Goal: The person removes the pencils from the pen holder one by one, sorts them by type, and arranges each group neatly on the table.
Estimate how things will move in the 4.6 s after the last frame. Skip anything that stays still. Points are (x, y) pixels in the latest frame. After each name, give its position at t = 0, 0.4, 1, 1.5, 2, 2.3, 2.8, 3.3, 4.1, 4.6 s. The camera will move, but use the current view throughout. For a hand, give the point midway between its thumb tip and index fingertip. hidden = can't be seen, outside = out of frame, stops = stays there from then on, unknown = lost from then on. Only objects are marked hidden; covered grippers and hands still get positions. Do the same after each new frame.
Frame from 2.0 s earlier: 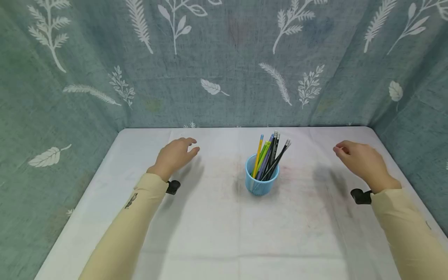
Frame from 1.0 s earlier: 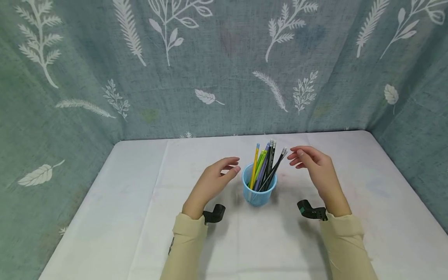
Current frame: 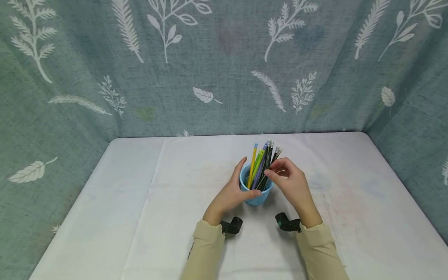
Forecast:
black pencil with silver end: (268, 171) (268, 171) (269, 171) (270, 172) (275, 169) (284, 164) (283, 164) (308, 159) (298, 161) (288, 170)
right hand: (261, 169) (261, 169) (256, 171) (258, 171) (264, 170) (271, 164) (270, 159) (298, 152) (289, 158) (279, 167)

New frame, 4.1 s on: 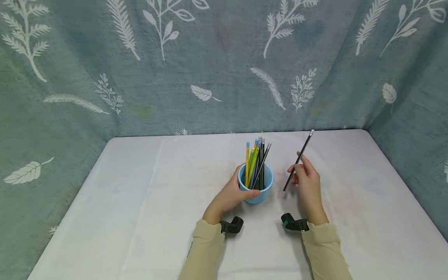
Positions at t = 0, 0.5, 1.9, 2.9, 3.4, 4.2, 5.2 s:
black pencil with silver end: (298, 160) (288, 169) (281, 180) stops
left hand: (246, 176) (247, 176) (247, 175) (247, 175) (246, 173) (245, 163) (240, 163)
right hand: (289, 157) (279, 166) (273, 176) (271, 163) (257, 166) (254, 173) (251, 174)

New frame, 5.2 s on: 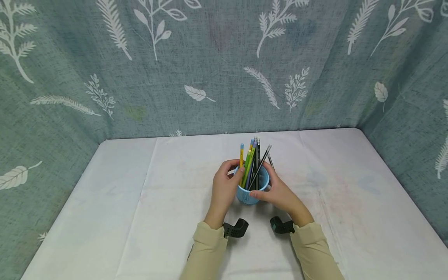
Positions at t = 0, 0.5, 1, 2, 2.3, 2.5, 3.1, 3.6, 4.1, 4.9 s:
yellow pencil with blue eraser: (241, 169) (237, 165) (226, 157) (215, 167) (217, 171) (218, 176) (219, 181) (218, 182) (228, 187) (219, 185)
left hand: (235, 163) (230, 159) (217, 150) (207, 155) (209, 159) (210, 162) (211, 166) (215, 172) (220, 177) (216, 177)

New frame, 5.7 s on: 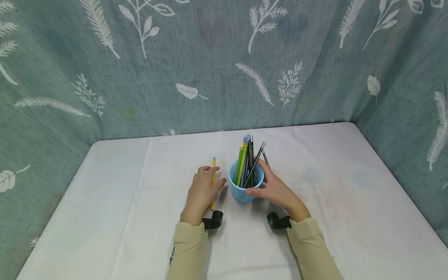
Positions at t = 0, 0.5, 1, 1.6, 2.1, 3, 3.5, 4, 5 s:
black pencil with silver end: (253, 166) (253, 166) (253, 166) (258, 170) (258, 170) (265, 165) (270, 162) (278, 158) (297, 160)
left hand: (214, 173) (220, 160) (235, 172) stops
right hand: (241, 172) (241, 171) (241, 173) (244, 164) (245, 162) (258, 161) (260, 161) (269, 157) (288, 153)

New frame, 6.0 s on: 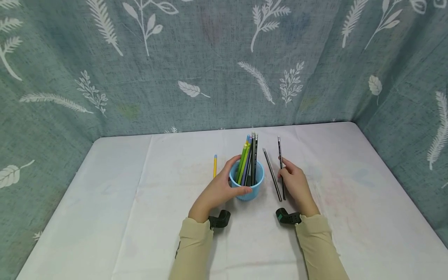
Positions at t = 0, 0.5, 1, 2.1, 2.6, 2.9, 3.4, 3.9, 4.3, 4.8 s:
right hand: (272, 162) (269, 165) (268, 166) (271, 163) (266, 160) (262, 159) (251, 160) (247, 161) (245, 166) (244, 167)

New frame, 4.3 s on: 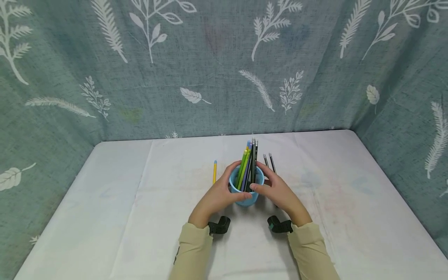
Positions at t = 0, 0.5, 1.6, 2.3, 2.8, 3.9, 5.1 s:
green pencil with yellow eraser: (241, 170) (241, 170) (240, 169) (238, 175) (236, 175) (223, 163) (217, 173)
left hand: (238, 176) (237, 176) (234, 165) (233, 168) (232, 169) (217, 158) (212, 162)

